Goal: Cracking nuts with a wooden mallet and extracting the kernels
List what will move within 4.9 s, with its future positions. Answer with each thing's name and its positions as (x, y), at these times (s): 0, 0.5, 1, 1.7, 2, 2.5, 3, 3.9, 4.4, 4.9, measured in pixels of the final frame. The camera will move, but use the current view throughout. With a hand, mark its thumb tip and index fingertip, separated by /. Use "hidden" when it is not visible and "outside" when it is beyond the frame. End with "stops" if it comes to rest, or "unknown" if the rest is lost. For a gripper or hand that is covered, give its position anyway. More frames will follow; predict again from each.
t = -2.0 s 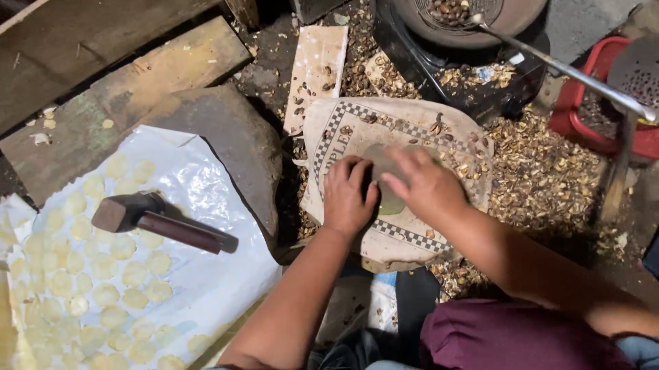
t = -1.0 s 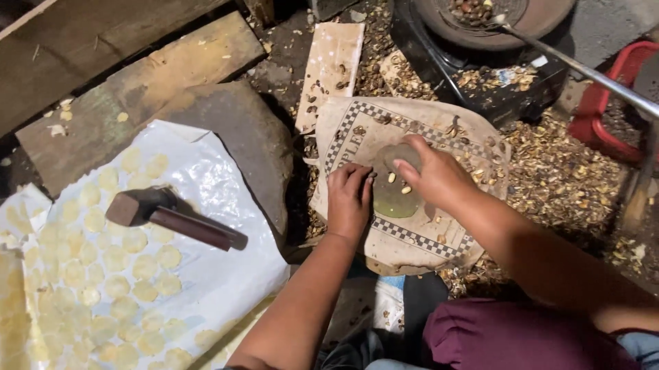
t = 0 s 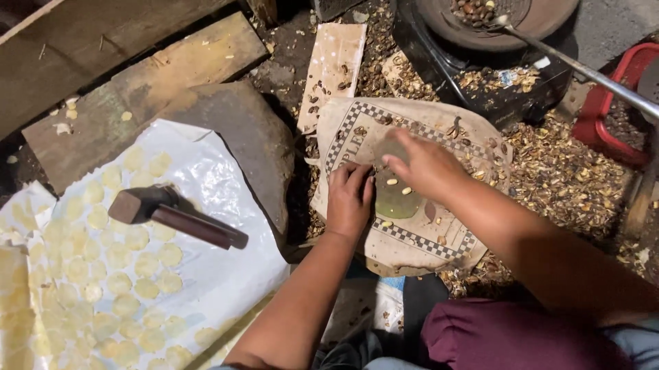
round grey stone: (393, 151) (398, 157) (391, 151) (421, 159) (394, 159) (397, 146) (450, 137) (452, 151) stops
handful of pale nut kernels: (399, 187) (399, 187) (399, 187) (399, 187) (399, 187) (399, 187) (399, 187) (406, 184) (375, 177) (431, 197)
left hand: (372, 181)/(369, 168) (381, 175)/(369, 165) (365, 186)/(367, 172) (386, 180)/(363, 150) (390, 196)/(352, 160) (390, 196)/(352, 159) (383, 174)/(389, 163) (329, 182)/(338, 196) (359, 212)/(357, 212) (401, 226)/(400, 219)
right hand: (390, 161)/(389, 134) (395, 171)/(390, 140) (384, 161)/(385, 138) (416, 165)/(417, 137) (391, 171)/(382, 150) (393, 150)/(389, 128) (439, 158)/(440, 126) (391, 185)/(396, 180) (369, 180)/(368, 175) (423, 203)/(420, 200)

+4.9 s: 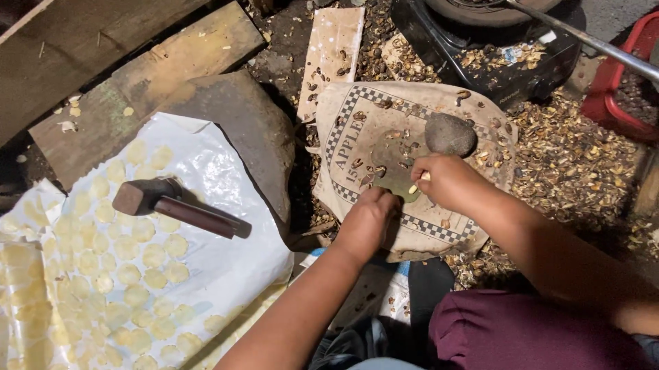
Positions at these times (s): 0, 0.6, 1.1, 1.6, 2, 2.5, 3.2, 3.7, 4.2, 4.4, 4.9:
wooden mallet: (171, 205) (171, 205) (164, 190) (209, 152) (116, 86) (152, 121) (154, 121) (136, 113) (228, 172) (236, 172) (152, 109)
handful of pale nut kernels: (424, 177) (269, 137) (111, 196) (136, 200) (154, 203) (154, 203) (154, 203) (154, 203) (134, 210) (119, 214) (69, 229)
left hand: (399, 210)/(398, 203) (279, 117)/(300, 115) (118, 188)/(120, 184) (155, 168)/(153, 166) (167, 139)/(148, 126) (132, 194)/(128, 182) (88, 183)/(73, 169) (90, 221)/(86, 211) (134, 211)/(131, 206) (133, 197)/(130, 195) (174, 156)/(166, 151)
right hand: (420, 186)/(417, 183) (403, 128)/(395, 111) (167, 214)/(181, 187) (198, 171)/(224, 147) (117, 122)/(139, 109) (146, 131)/(173, 111) (145, 140)/(174, 123) (127, 133)/(162, 114) (220, 189)/(242, 172) (227, 192)/(251, 177) (143, 144)/(169, 139)

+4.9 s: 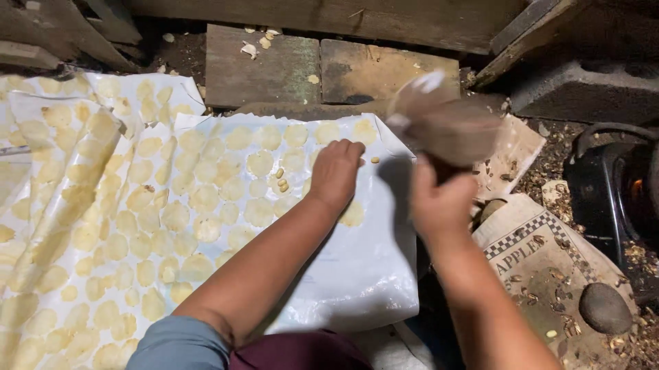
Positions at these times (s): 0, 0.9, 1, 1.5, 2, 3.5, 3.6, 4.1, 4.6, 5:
wooden mallet: (447, 139) (484, 116) (518, 115) (416, 131) (473, 151) (498, 196) (386, 200) (378, 197) (381, 182) (370, 183)
handful of pale nut kernels: (281, 181) (281, 181) (281, 181) (285, 180) hidden (368, 193) hidden hidden hidden hidden
left hand: (359, 158)/(355, 149) (373, 164)/(374, 145) (375, 165)/(376, 142) (291, 184)/(290, 172) (368, 190)/(375, 171) (365, 190)/(362, 186) (341, 186)/(341, 175) (302, 182)/(274, 154) (301, 182)/(272, 154) (293, 176)/(265, 149)
right hand: (409, 159)/(425, 167) (458, 145)/(464, 139) (458, 145)/(456, 156) (399, 155)/(419, 162) (436, 183)/(455, 185) (440, 204)/(443, 216) (388, 211)/(407, 207) (373, 210)/(400, 201) (377, 200)/(398, 196) (361, 211)/(381, 205)

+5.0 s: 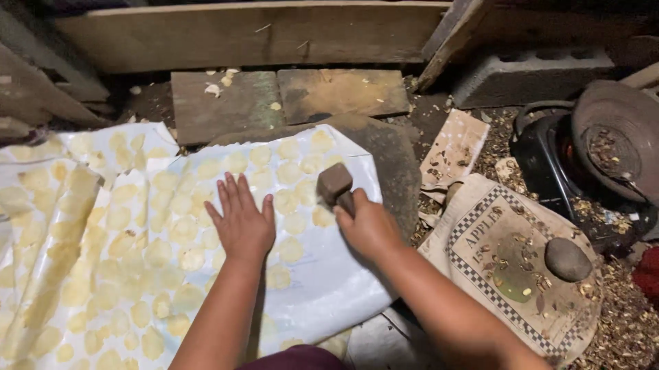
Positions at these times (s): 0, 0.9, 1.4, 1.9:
wooden mallet: (339, 190) (328, 259) (328, 259) (345, 229)
single pale nut kernel: (526, 292) (538, 297) (292, 256) (262, 205)
left hand: (270, 197)/(240, 178) (331, 354)/(364, 343) (295, 256)/(312, 244) (265, 208)/(264, 201)
right hand: (336, 217)/(354, 209) (534, 295)/(538, 291) (352, 252)/(358, 235) (347, 249)/(361, 226)

